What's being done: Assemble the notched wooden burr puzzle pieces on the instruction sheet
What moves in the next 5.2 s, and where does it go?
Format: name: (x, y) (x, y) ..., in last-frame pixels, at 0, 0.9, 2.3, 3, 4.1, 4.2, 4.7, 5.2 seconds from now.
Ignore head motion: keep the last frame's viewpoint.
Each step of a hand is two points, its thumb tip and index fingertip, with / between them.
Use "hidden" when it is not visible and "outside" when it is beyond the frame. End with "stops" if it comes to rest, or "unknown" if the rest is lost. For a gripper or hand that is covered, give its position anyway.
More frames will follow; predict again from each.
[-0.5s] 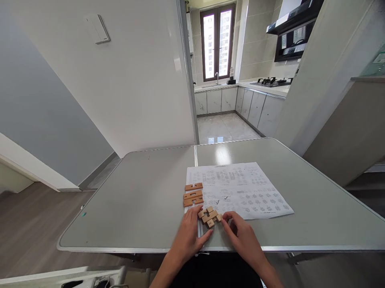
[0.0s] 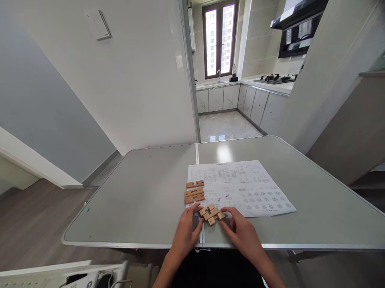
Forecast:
light wooden notched block with dark marking: (216, 218) (223, 215) (227, 205) (225, 205) (225, 206) (225, 206) (214, 219) (213, 218)
light wooden notched block: (211, 214) (212, 217) (212, 217) (212, 217) (205, 214) (206, 215) (212, 214) (216, 225)
left hand: (201, 219)/(202, 204) (196, 209)/(194, 203) (206, 218)/(205, 210) (198, 211)/(198, 206) (204, 206)/(213, 206) (208, 211)/(213, 207) (217, 226)/(212, 202) (215, 222)/(216, 212)
right hand: (223, 221)/(221, 213) (228, 219)/(223, 216) (235, 211)/(228, 208) (231, 210)/(231, 207) (230, 212)/(231, 209) (230, 213)/(230, 209) (220, 221)/(218, 219) (221, 215)/(218, 221)

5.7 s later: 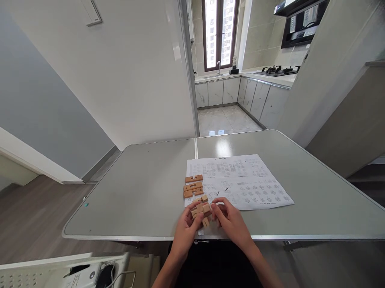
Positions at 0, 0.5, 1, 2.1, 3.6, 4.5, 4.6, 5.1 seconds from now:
light wooden notched block: (203, 198) (201, 199) (217, 199) (211, 214) (209, 224) (212, 227) (212, 228) (219, 226)
light wooden notched block with dark marking: (200, 210) (189, 205) (188, 206) (194, 208) (210, 218) (214, 225) (213, 226) (215, 223)
light wooden notched block: (203, 215) (190, 210) (189, 210) (196, 213) (211, 224) (214, 231) (214, 231) (218, 229)
left hand: (203, 212)/(202, 202) (195, 214)/(189, 199) (198, 217)/(189, 199) (205, 220)/(193, 198) (217, 237)/(212, 209) (216, 241)/(218, 217) (217, 242)/(218, 217) (220, 242)/(219, 213)
right hand: (213, 204)/(211, 206) (209, 202)/(203, 201) (214, 204)/(209, 201) (221, 207)/(214, 212) (218, 219)/(212, 205) (216, 226)/(215, 209) (218, 225)/(215, 209) (227, 217)/(218, 209)

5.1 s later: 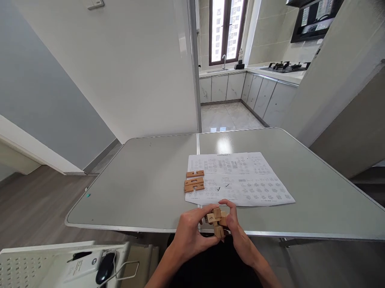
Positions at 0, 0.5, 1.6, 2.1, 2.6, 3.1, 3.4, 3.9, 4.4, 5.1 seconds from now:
light wooden notched block: (220, 220) (221, 222) (212, 224) (213, 225) (237, 166) (249, 157) stops
light wooden notched block with dark marking: (215, 217) (216, 220) (211, 221) (212, 224) (237, 165) (249, 157) stops
light wooden notched block: (218, 223) (219, 225) (213, 225) (215, 225) (236, 166) (248, 156) stops
brown notched wooden slat: (195, 174) (195, 174) (195, 174) (195, 174) (195, 174) (195, 173) (198, 179) (202, 187) (201, 190) (199, 188)
brown slotted wooden slat: (194, 181) (194, 181) (194, 181) (194, 181) (194, 181) (194, 180) (196, 186) (202, 196) (202, 197) (201, 192)
brown notched wooden slat: (194, 187) (194, 187) (194, 187) (194, 187) (194, 187) (194, 187) (197, 192) (200, 205) (204, 208) (211, 202)
left hand: (219, 236)/(220, 207) (221, 238)/(225, 213) (220, 243)/(216, 211) (218, 242)/(217, 208) (190, 202)/(189, 189) (198, 192)/(194, 172) (201, 198)/(196, 177) (200, 194)/(202, 185) (195, 191)/(198, 191) (199, 200)/(200, 201)
right hand: (228, 212)/(218, 204) (224, 220)/(219, 205) (221, 220)/(219, 228) (219, 217)/(220, 230) (239, 168)/(239, 170) (245, 158)/(249, 157) (243, 162)/(245, 162) (208, 205)/(203, 202) (210, 213)/(214, 211) (215, 203)/(220, 214)

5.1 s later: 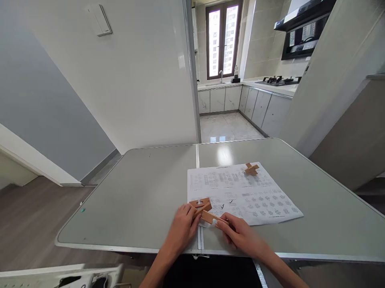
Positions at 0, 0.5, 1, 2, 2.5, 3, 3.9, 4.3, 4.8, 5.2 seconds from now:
brown slotted wooden slat: (203, 208) (202, 212) (202, 215) (200, 218) (205, 222) (205, 224) (203, 226) (201, 228) (200, 230) (196, 249)
brown notched wooden slat: (214, 220) (214, 222) (212, 224) (209, 227) (203, 224) (203, 226) (203, 228) (202, 230) (201, 232) (198, 250)
left hand: (200, 216)/(201, 217) (200, 224)/(205, 209) (197, 230)/(200, 212) (197, 235)/(199, 212) (201, 235)/(200, 215) (202, 239)/(203, 218) (201, 238)/(201, 218) (199, 235)/(201, 219) (200, 240)/(200, 220) (186, 269)/(192, 223)
right hand: (217, 220)/(223, 233) (219, 217)/(220, 230) (219, 220)/(216, 230) (213, 224)/(210, 238) (208, 225)/(202, 231) (208, 227)/(203, 236) (209, 227)/(202, 234) (206, 230)/(200, 237) (206, 232)/(201, 241) (205, 242)/(213, 263)

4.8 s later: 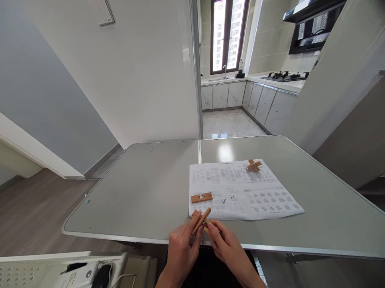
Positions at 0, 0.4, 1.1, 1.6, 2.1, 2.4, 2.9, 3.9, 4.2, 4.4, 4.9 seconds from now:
brown notched wooden slat: (202, 198) (202, 198) (202, 198) (202, 198) (199, 202) (201, 200) (200, 200) (181, 219) (180, 220) (179, 221) (183, 228)
brown slotted wooden slat: (202, 221) (198, 238) (185, 218) (185, 214) (185, 214) (186, 214) (186, 215) (182, 222) (182, 224) (181, 226) (187, 231)
brown notched wooden slat: (203, 222) (200, 239) (188, 228) (188, 222) (188, 223) (188, 223) (188, 224) (186, 229) (185, 230) (183, 231) (189, 238)
left hand: (201, 231)/(201, 212) (188, 256)/(194, 215) (178, 208)/(188, 218) (180, 204)/(187, 214) (181, 204)/(188, 214) (180, 204)/(188, 214) (179, 204)/(188, 215) (175, 205)/(185, 215) (175, 205)/(180, 216) (174, 206)/(180, 218) (178, 208)/(185, 222)
right hand: (208, 224)/(202, 231) (206, 233)/(213, 252) (207, 208)/(207, 213) (207, 202)/(205, 198) (206, 202)/(206, 205) (209, 194)/(208, 201) (208, 196)/(209, 204) (190, 210)/(190, 220) (188, 210)/(187, 221) (187, 214)/(188, 223) (191, 222)/(195, 233)

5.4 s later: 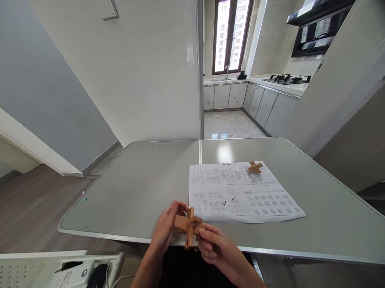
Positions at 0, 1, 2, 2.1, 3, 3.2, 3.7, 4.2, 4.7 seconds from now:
brown notched wooden slat: (189, 225) (263, 180) stops
brown slotted wooden slat: (190, 229) (263, 180) stops
brown notched wooden slat: (191, 230) (263, 181) stops
left hand: (177, 200)/(185, 209) (176, 204)/(178, 210) stops
right hand: (199, 230)/(204, 239) (258, 179)/(261, 182) (236, 211)/(235, 212) stops

